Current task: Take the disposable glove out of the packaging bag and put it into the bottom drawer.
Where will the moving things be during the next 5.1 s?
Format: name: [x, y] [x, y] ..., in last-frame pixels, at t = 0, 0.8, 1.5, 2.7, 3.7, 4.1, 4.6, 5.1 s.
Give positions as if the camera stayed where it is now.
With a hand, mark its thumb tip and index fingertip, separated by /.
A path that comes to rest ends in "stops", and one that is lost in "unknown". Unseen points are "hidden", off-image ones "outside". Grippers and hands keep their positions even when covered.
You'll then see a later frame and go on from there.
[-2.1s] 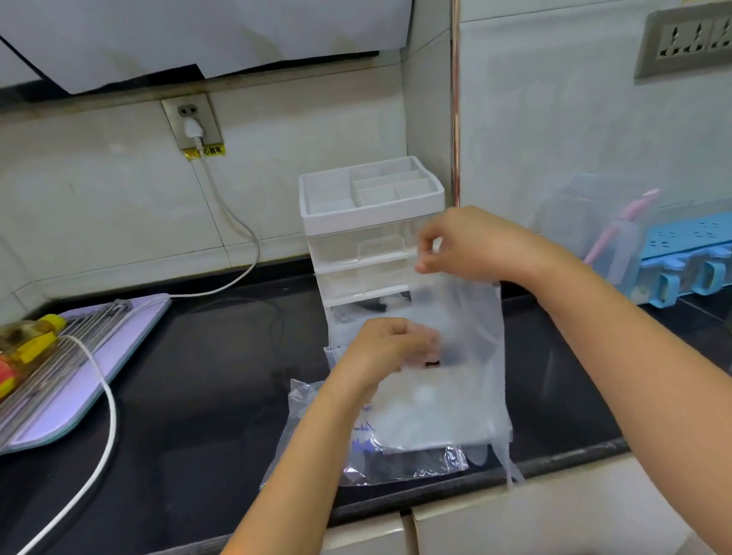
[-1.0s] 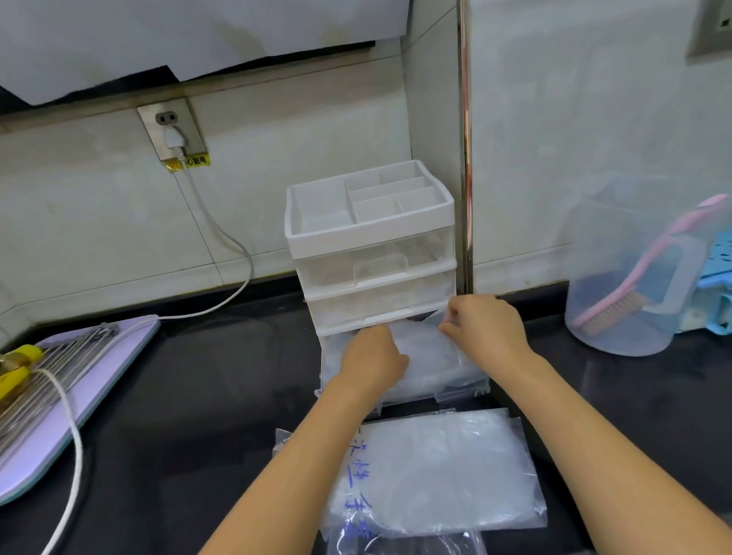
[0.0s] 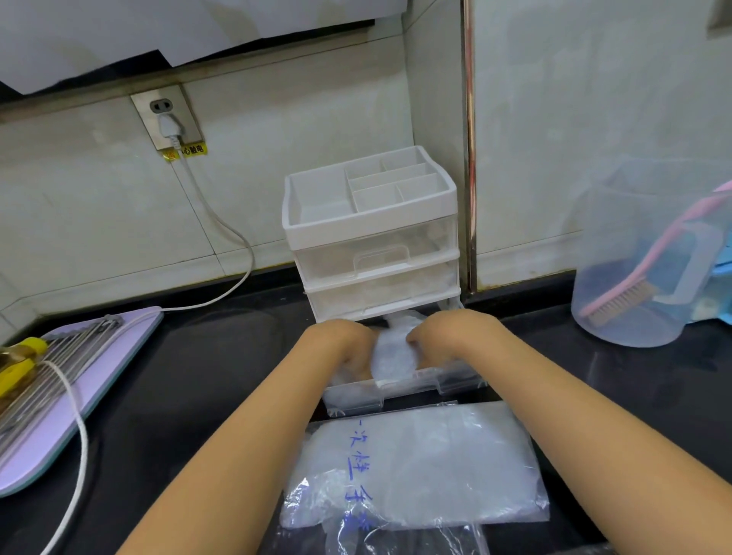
clear disposable glove: [395, 352] [414, 359] [398, 379] [398, 379] hidden hidden hidden hidden
clear disposable glove: hidden hidden hidden [636, 487] [433, 347] [391, 305] [415, 346] [405, 349]
left hand: [359, 380]/[373, 358] [371, 375]/[374, 345] [502, 518]/[478, 438] [490, 451]/[469, 403] [393, 319]/[379, 330] [354, 245]/[346, 248] [379, 369]/[370, 369] [376, 367]/[373, 373]
right hand: [431, 358]/[424, 350] [413, 337]/[430, 332] [506, 433]/[512, 418] [583, 267]/[585, 285] [455, 287]/[457, 280] [454, 235]/[452, 226] [475, 322]/[456, 343] [434, 348]/[429, 349]

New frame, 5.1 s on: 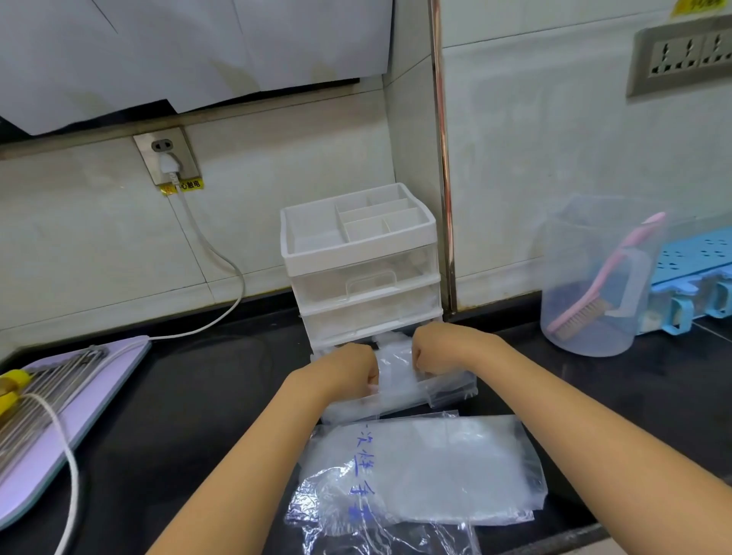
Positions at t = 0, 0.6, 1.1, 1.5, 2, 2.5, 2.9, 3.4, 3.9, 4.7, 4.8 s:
clear disposable glove: [395, 366] [390, 347] [386, 365] [391, 365] [410, 372] [391, 389] [391, 389] [391, 389] [391, 389] hidden hidden
clear disposable glove: hidden hidden hidden hidden hidden hidden [510, 468] [518, 458] [599, 437] [423, 393] [406, 394]
left hand: [368, 384]/[366, 390] [393, 373]/[402, 372] [365, 390]/[365, 379] [373, 378]/[370, 368] [383, 389]/[373, 362] [499, 465]/[476, 409] [534, 512]/[497, 440] [520, 505]/[480, 433] [509, 503]/[479, 424] [377, 391]/[402, 387] [378, 369]/[384, 381]
right hand: [421, 364]/[416, 366] [406, 370]/[406, 368] [416, 371]/[418, 360] [380, 371]/[414, 352] [423, 348]/[433, 352] [508, 444]/[551, 470] [535, 452]/[533, 467] [567, 435]/[563, 438] [630, 316]/[645, 295] [477, 385]/[435, 331] [473, 403]/[428, 330]

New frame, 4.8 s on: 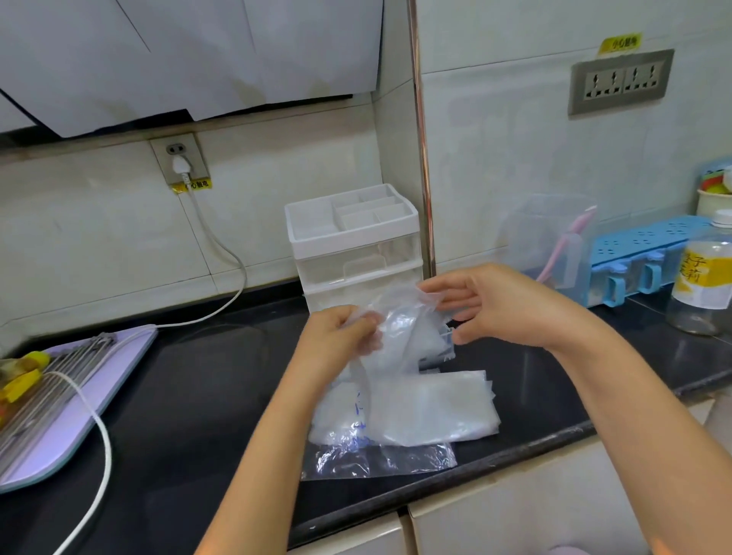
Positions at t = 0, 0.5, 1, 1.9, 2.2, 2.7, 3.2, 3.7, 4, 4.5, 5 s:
clear disposable glove: [397, 338] [376, 321] [373, 326] [397, 329] [388, 338] [383, 331] [383, 336] [379, 335] [395, 337] [385, 344] [385, 344]
left hand: [375, 321]/[379, 330] [356, 302]/[346, 315] [344, 311]/[342, 319] [387, 348]/[388, 346] [383, 349]/[394, 346] [383, 349]/[369, 341] [372, 353]/[368, 351] [348, 357]/[358, 347] [377, 348]/[360, 333] [453, 402]/[443, 375] [454, 409]/[447, 376]
right hand: [447, 341]/[413, 287] [399, 278]/[415, 289] [402, 302]/[415, 314] [397, 311]/[396, 311] [397, 344]/[391, 350] [402, 334]/[382, 322] [397, 346]/[387, 342] [397, 326]/[392, 316] [419, 323]/[407, 317] [453, 412]/[462, 369] [470, 396]/[467, 392]

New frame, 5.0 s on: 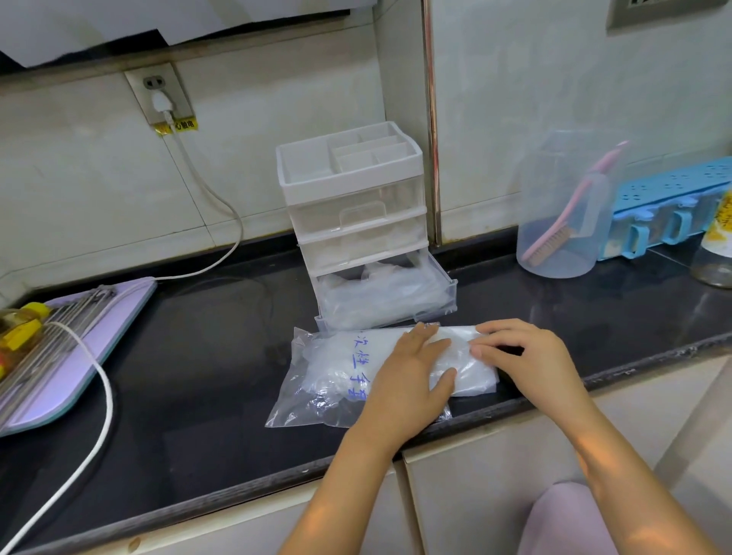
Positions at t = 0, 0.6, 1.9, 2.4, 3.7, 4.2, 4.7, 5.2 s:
clear disposable glove: hidden [480, 346] [440, 316] [459, 287] [391, 273] [376, 285] [391, 286] [404, 291]
left hand: [453, 363]/[448, 329] [423, 356]/[427, 330] [430, 298]/[441, 306] [454, 354]/[437, 335] [358, 244]/[367, 254] [342, 225]/[339, 224] [379, 305]/[378, 292] [385, 294]/[383, 302]
right hand: [471, 349]/[467, 345] [523, 309]/[520, 304] [496, 318]/[495, 260] [462, 248]/[453, 250] [395, 227]/[399, 230] [395, 241]/[412, 254] [399, 256]/[413, 260] [397, 263]/[408, 264]

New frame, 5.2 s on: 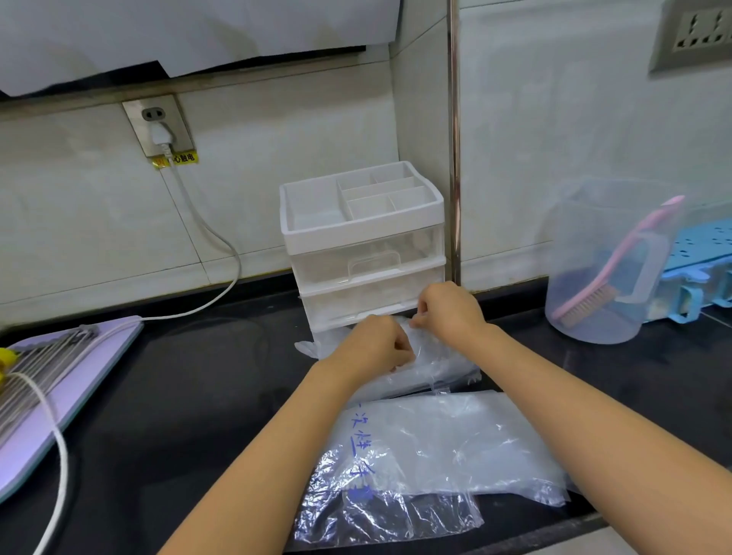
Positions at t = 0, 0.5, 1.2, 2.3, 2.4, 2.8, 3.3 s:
clear disposable glove: [421, 357] [406, 359] [388, 355] [402, 382] stops
clear disposable glove: hidden hidden hidden hidden hidden [488, 435] [492, 351]
left hand: [397, 356]/[395, 367] [394, 361]/[410, 371] [345, 377]/[347, 365] [488, 469]/[468, 408] [486, 466]/[464, 406] [483, 462]/[458, 398] [480, 460]/[456, 405]
right hand: [411, 318]/[423, 320] [418, 353]/[416, 353] [431, 338]/[431, 344] [500, 462]/[477, 422] [496, 453]/[481, 436] [490, 398]/[485, 400] [518, 276]/[509, 281]

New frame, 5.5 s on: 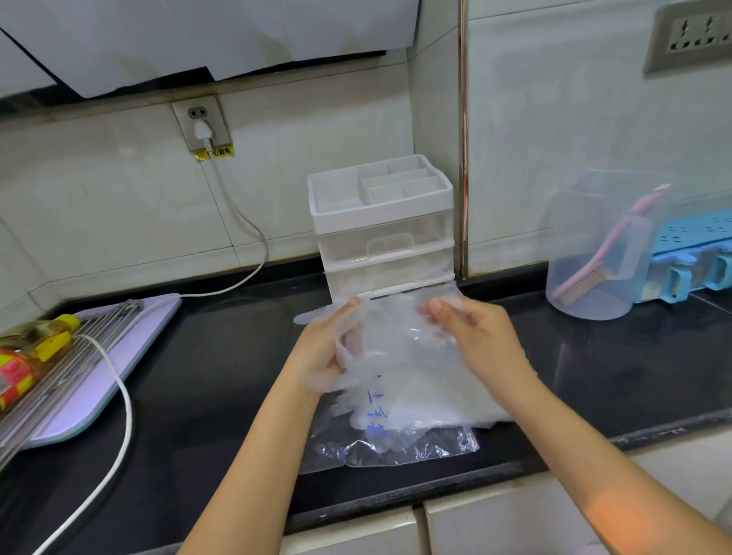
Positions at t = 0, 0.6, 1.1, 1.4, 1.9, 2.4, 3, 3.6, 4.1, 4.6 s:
clear disposable glove: [395, 341] [395, 318] [416, 314] [402, 304] [401, 321] [406, 318] [404, 335] stops
clear disposable glove: hidden hidden hidden hidden hidden hidden hidden [479, 393] [475, 354] [474, 296]
left hand: [360, 306]/[365, 314] [357, 260]/[361, 264] [415, 335]/[408, 330] [407, 329]/[404, 328] [365, 347]/[377, 321] [384, 346]/[387, 322] [502, 398]/[492, 353] [498, 415]/[481, 375] [472, 395]/[458, 372] [434, 384]/[446, 344]
right hand: [428, 303]/[414, 309] [434, 282]/[448, 296] [430, 282]/[436, 282] [410, 327]/[407, 335] [444, 318]/[436, 317] [433, 319]/[424, 304] [477, 400]/[487, 351] [504, 410]/[496, 401] [486, 298]/[479, 297] [467, 199]/[468, 207]

